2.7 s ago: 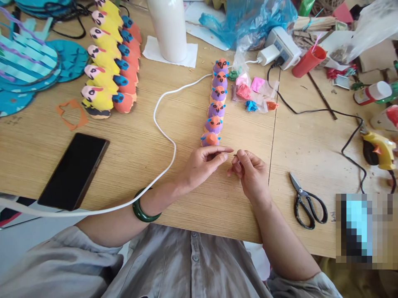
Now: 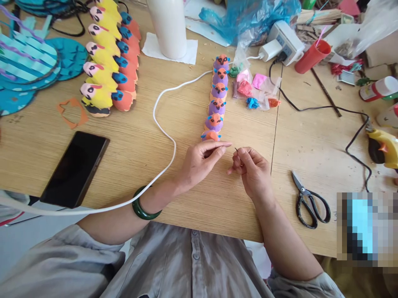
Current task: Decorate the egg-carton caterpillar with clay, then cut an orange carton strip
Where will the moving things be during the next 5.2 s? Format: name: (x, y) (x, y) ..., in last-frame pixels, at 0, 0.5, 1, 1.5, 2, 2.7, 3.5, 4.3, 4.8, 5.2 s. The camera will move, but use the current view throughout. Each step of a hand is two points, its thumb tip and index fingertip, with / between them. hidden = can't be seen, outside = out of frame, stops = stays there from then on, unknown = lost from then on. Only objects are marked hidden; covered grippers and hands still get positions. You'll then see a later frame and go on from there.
small black clay strip: (236, 150) (235, 153) (233, 155) (231, 150) (230, 153) (229, 151) (231, 151) (230, 154) stops
left hand: (226, 147)/(233, 145) (234, 155)/(236, 151) (234, 155)/(234, 153) (230, 148)/(234, 148) (231, 148)/(228, 159) (230, 148)/(231, 150) (230, 152)/(232, 153) (228, 152)/(225, 163) (231, 153)/(224, 164) (232, 152)/(224, 163)
right hand: (239, 147)/(235, 157) (237, 148)/(232, 160) (233, 149)/(229, 162) (234, 150)/(230, 158) (231, 151)/(228, 161) (232, 151)/(228, 161) (235, 151)/(234, 153) (231, 154)/(229, 154) (231, 153)/(233, 155) (237, 149)/(232, 155)

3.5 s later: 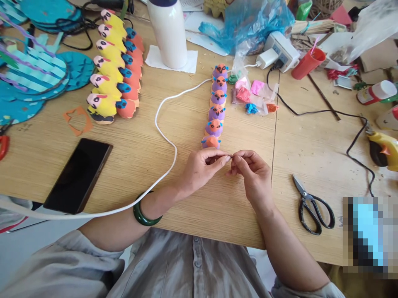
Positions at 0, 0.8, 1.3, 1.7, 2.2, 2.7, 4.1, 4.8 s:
small black clay strip: (231, 156) (231, 159) (231, 161) (232, 161) (229, 153) (233, 155) (220, 144) (218, 145)
left hand: (231, 157)/(232, 158) (229, 157)/(226, 168) (231, 158)/(225, 169) (232, 157)/(225, 168) (227, 150)/(217, 167) (231, 155)/(228, 166) (216, 155)/(213, 137) (216, 151)/(213, 136)
right hand: (235, 156)/(234, 158) (232, 159)/(230, 159) (231, 158)/(233, 160) (237, 154)/(233, 160) (230, 158)/(226, 162) (233, 156)/(232, 164) (220, 145)/(223, 149) (218, 145)/(220, 149)

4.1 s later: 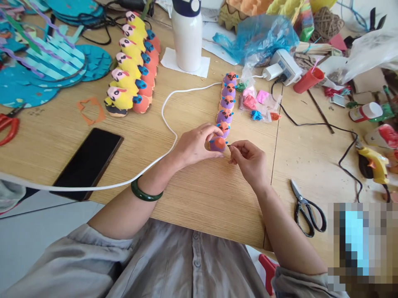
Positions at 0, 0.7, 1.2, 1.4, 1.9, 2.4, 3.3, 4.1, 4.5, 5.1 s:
purple and orange egg-carton caterpillar: (225, 113) (225, 111) (225, 111) (225, 111) (226, 110) (226, 112) (228, 111) (230, 112) (234, 115) (231, 115)
left hand: (222, 155)/(221, 138) (222, 151)/(221, 137) (223, 147)/(221, 138) (221, 146)/(220, 139) (220, 145)/(220, 139) (223, 145)/(221, 139) (222, 148)/(222, 139) (223, 146)/(220, 135) (227, 148)/(225, 140) (225, 145)/(222, 143)
right hand: (229, 145)/(230, 150) (225, 146)/(227, 149) (222, 144)/(226, 148) (222, 143)/(227, 147) (230, 156)/(223, 146) (229, 156)/(223, 145) (230, 157)/(224, 145) (235, 157)/(228, 147) (236, 157)/(231, 153) (235, 158)/(229, 154)

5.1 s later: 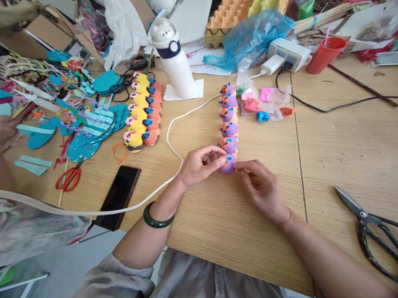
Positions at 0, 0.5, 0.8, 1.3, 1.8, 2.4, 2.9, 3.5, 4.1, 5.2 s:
small black clay strip: hidden hidden hidden (219, 174) (243, 177) (242, 179) (240, 177) (242, 171) (242, 170) (247, 166)
left hand: (228, 160)/(226, 157) (228, 156)/(227, 155) (211, 139)/(221, 149) (210, 143)/(238, 151) (241, 172)/(246, 172) (244, 172)/(236, 186) (242, 168)/(233, 183) (239, 169)/(244, 170) (240, 171)/(245, 169) (234, 164)/(236, 160)
right hand: (242, 172)/(234, 169) (243, 170)/(234, 168) (250, 169)/(237, 166) (236, 180)/(228, 171) (247, 180)/(241, 177) (243, 179)/(240, 181) (240, 178)/(238, 178) (245, 172)/(243, 174) (243, 173)/(242, 172) (250, 165)/(247, 171)

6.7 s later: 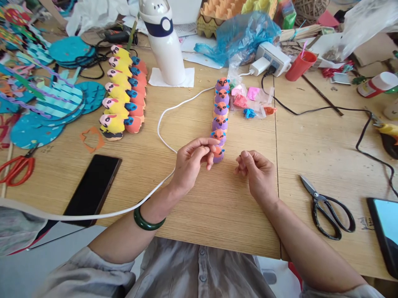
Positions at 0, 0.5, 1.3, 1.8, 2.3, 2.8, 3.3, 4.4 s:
left hand: (211, 148)/(219, 144) (218, 149)/(223, 150) (232, 162)/(232, 164) (225, 152)/(231, 154) (227, 155)/(231, 153) (229, 159)/(231, 160) (225, 153)/(230, 152) (224, 152)/(229, 152)
right hand: (241, 151)/(238, 163) (239, 151)/(237, 162) (239, 153)/(231, 171) (235, 154)/(234, 165) (236, 152)/(237, 165) (240, 151)/(230, 167) (234, 155)/(235, 163) (235, 155)/(236, 164)

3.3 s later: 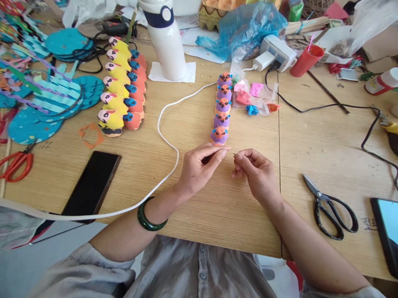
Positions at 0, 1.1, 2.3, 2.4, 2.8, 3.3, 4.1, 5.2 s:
left hand: (227, 151)/(232, 150) (226, 150)/(231, 149) (230, 157)/(233, 158) (229, 156)/(232, 156) (230, 157)/(233, 158) (231, 159)/(233, 160) (230, 158)/(233, 162) (230, 158)/(231, 164)
right hand: (236, 153)/(237, 161) (237, 153)/(238, 162) (241, 151)/(231, 164) (238, 152)/(231, 164) (245, 150)/(236, 162) (233, 157)/(236, 157) (233, 157)/(235, 157) (232, 161)/(232, 160)

